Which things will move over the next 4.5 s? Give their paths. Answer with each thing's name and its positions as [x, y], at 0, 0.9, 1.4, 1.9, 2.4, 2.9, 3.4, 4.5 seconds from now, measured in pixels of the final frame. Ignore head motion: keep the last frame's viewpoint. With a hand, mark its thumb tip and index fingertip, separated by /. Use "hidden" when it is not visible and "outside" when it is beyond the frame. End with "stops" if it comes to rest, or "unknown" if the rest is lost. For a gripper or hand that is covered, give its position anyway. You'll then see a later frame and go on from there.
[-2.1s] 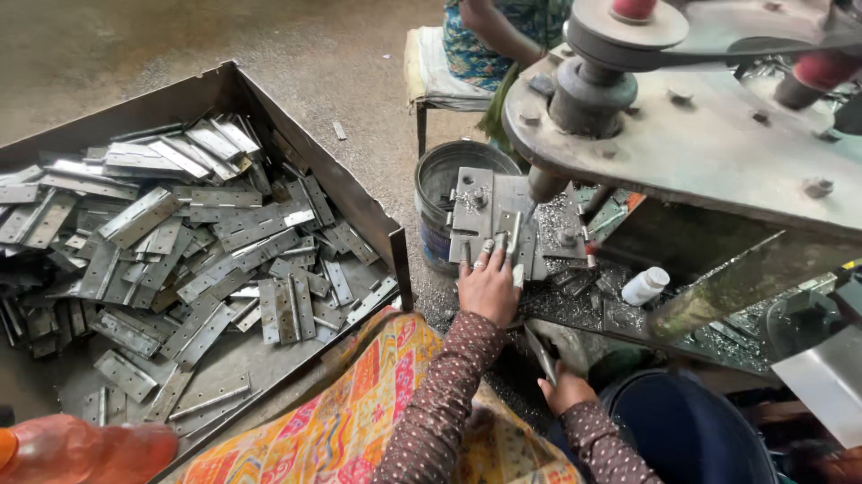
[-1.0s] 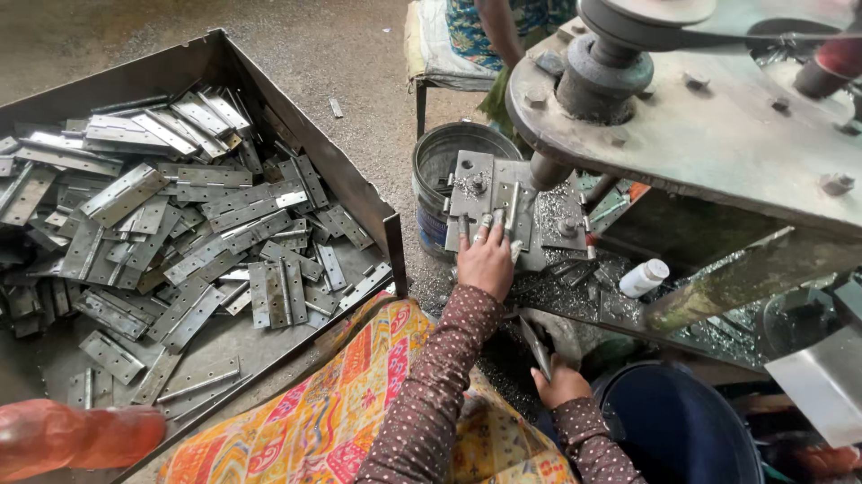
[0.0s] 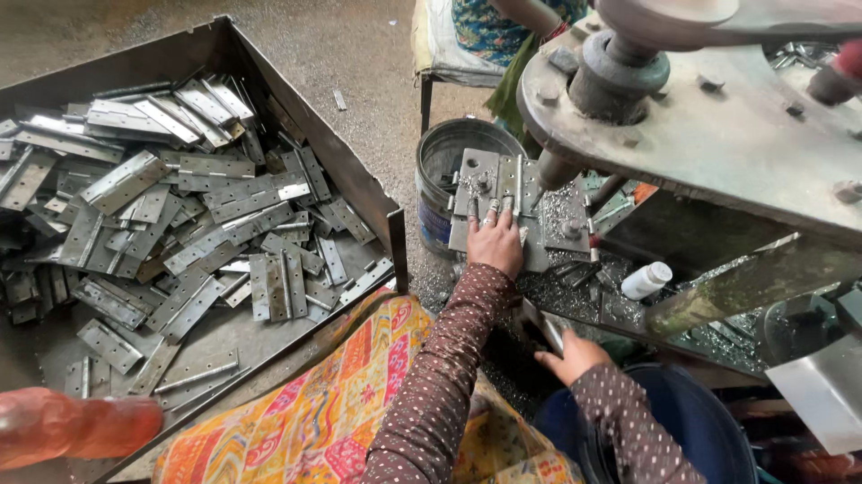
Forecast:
steel hinge: [279, 286] [260, 284] [241, 299] [282, 283] [504, 248] [515, 228] [517, 219] [517, 195]
metal drill lever handle: [550, 332] [570, 342] [560, 336] [551, 338] [544, 339] stops
left hand: [514, 236]/[512, 225] [298, 290]/[252, 282] [250, 325]/[225, 315] [269, 297]/[258, 288] [490, 279]/[471, 255] [517, 276]/[506, 250] [512, 271]/[509, 251] [517, 245]/[513, 236]
right hand: [540, 360]/[567, 352] [556, 340]/[581, 326] [557, 348]/[576, 333] [546, 349]/[563, 337] [539, 352]/[556, 340] [538, 356]/[555, 341] [534, 370]/[555, 353] [535, 368]/[560, 366]

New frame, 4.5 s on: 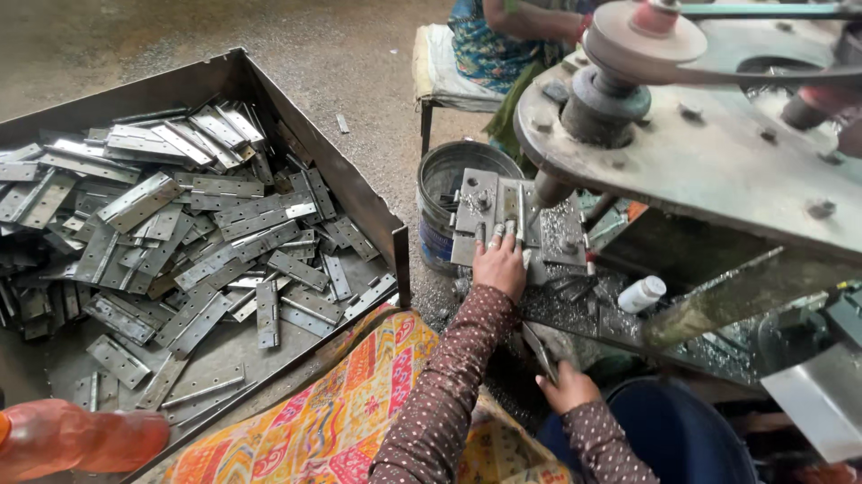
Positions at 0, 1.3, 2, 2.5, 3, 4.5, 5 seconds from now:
steel hinge: [517, 211] [510, 205] [519, 263] [500, 244] [517, 236] stops
metal drill lever handle: [543, 356] [537, 366] [559, 362] [561, 361] [555, 354] [548, 347] [548, 354]
left hand: [517, 260]/[513, 251] [508, 243]/[506, 236] [538, 300]/[537, 293] [503, 276]/[495, 252] [525, 284]/[513, 261] [509, 277]/[506, 267] [510, 265]/[505, 256]
right hand: [535, 382]/[559, 380] [529, 390]/[554, 378] [583, 340]/[600, 332] [576, 344]/[593, 333] [565, 347]/[579, 338] [538, 379]/[563, 366] [538, 374]/[564, 363]

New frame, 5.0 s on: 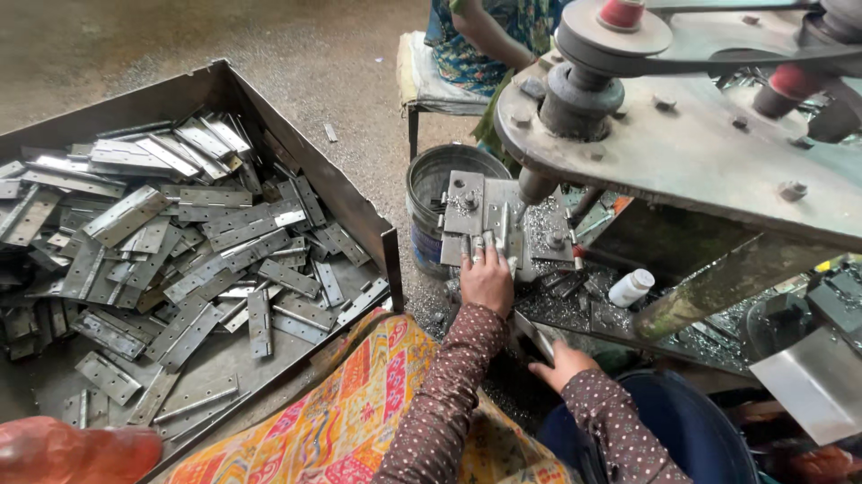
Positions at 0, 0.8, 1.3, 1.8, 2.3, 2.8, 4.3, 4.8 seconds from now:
steel hinge: [502, 226] [508, 208] [506, 197] [498, 189] stops
steel hinge: [259, 324] [259, 324] [259, 324] [259, 324] [253, 311] [266, 306] [498, 234] [497, 236]
left hand: [500, 258]/[495, 249] [507, 252]/[504, 239] [506, 245]/[502, 233] [489, 255]/[487, 243] [279, 326]/[255, 315] [269, 325]/[264, 322] [505, 281]/[496, 261] [502, 282]/[495, 264]
right hand: [533, 365]/[558, 352] [533, 368]/[557, 356] [535, 366]/[560, 356] [534, 376]/[557, 366] [552, 346]/[564, 333] [544, 349]/[560, 332] [526, 375]/[549, 364] [525, 372]/[544, 362]

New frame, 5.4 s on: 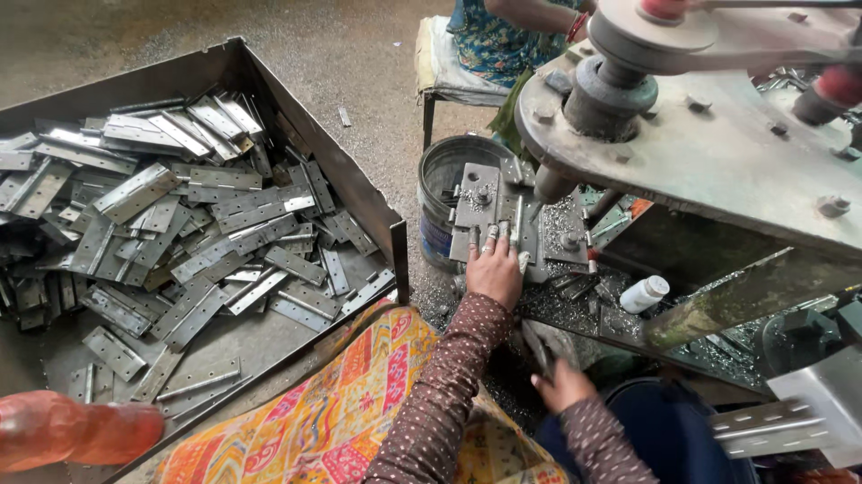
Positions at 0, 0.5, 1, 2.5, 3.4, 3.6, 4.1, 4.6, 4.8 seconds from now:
steel hinge: [516, 222] [522, 209] [519, 206] [507, 242] [519, 236] [519, 218] [523, 222] [520, 204] [521, 195]
metal drill lever handle: [540, 352] [550, 340] [547, 346] [563, 352] [537, 354] [545, 339] [550, 351] [539, 353] [547, 337]
left hand: [512, 259]/[509, 245] [521, 259]/[517, 246] [516, 253]/[514, 242] [518, 260]/[512, 230] [515, 274]/[510, 250] [517, 256]/[511, 244] [517, 264]/[515, 251] [519, 261]/[516, 249] [518, 245]/[515, 229]
right hand: [534, 375]/[558, 367] [538, 370]/[566, 360] [538, 373]/[564, 363] [577, 336]/[597, 324] [532, 378]/[556, 351] [538, 369]/[562, 355] [538, 372]/[563, 356] [532, 379]/[556, 360] [538, 368]/[564, 357]

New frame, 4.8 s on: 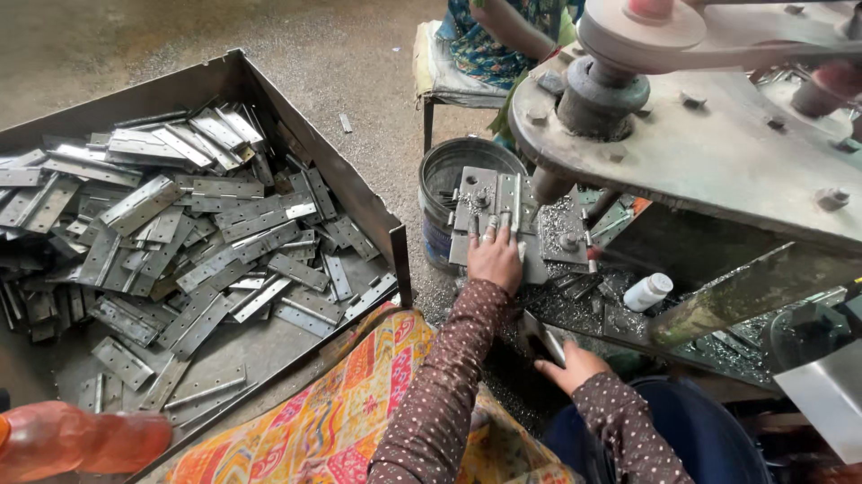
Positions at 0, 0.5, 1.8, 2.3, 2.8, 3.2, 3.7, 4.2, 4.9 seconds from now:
steel hinge: [298, 272] [298, 272] [304, 278] [510, 280] [519, 245] [517, 241] [516, 224] [514, 227] [516, 203]
metal drill lever handle: [550, 343] [556, 359] [556, 338] [559, 345] [559, 346] [541, 367] [552, 346] stops
left hand: [514, 252]/[511, 236] [502, 270]/[501, 256] [311, 299]/[287, 284] [491, 291]/[480, 270] [527, 288]/[513, 265] [514, 281]/[509, 262] [510, 263]/[507, 244] [511, 266]/[508, 254] [510, 243]/[509, 233]
right hand: [541, 375]/[568, 363] [548, 377]/[571, 370] [569, 348]/[580, 332] [555, 348]/[567, 339] [553, 348]/[566, 338] [539, 388]/[561, 367] [544, 374]/[567, 361] [540, 378]/[567, 366] [541, 376]/[568, 369]

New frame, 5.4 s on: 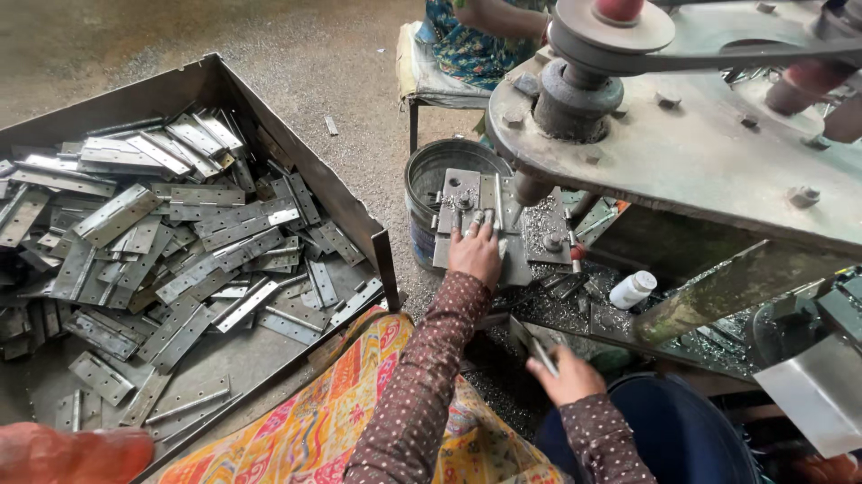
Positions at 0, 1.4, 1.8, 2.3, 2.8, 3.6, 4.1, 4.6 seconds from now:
steel hinge: [497, 203] [498, 244] [500, 239] [498, 235] [502, 213] hidden hidden hidden
metal drill lever handle: [540, 354] [533, 345] [528, 362] [525, 372] [525, 362] [530, 367] [543, 356] [557, 344]
left hand: [492, 247]/[493, 236] [502, 269]/[491, 250] [492, 280]/[489, 261] [490, 271]/[486, 257] [502, 257]/[498, 244] [495, 262]/[494, 257] [262, 328]/[255, 301] [253, 325]/[251, 322]
right hand: [533, 366]/[555, 357] [535, 357]/[562, 333] [521, 388]/[544, 362] [522, 391]/[543, 380] [523, 383]/[548, 366] [519, 392]/[545, 371] unknown

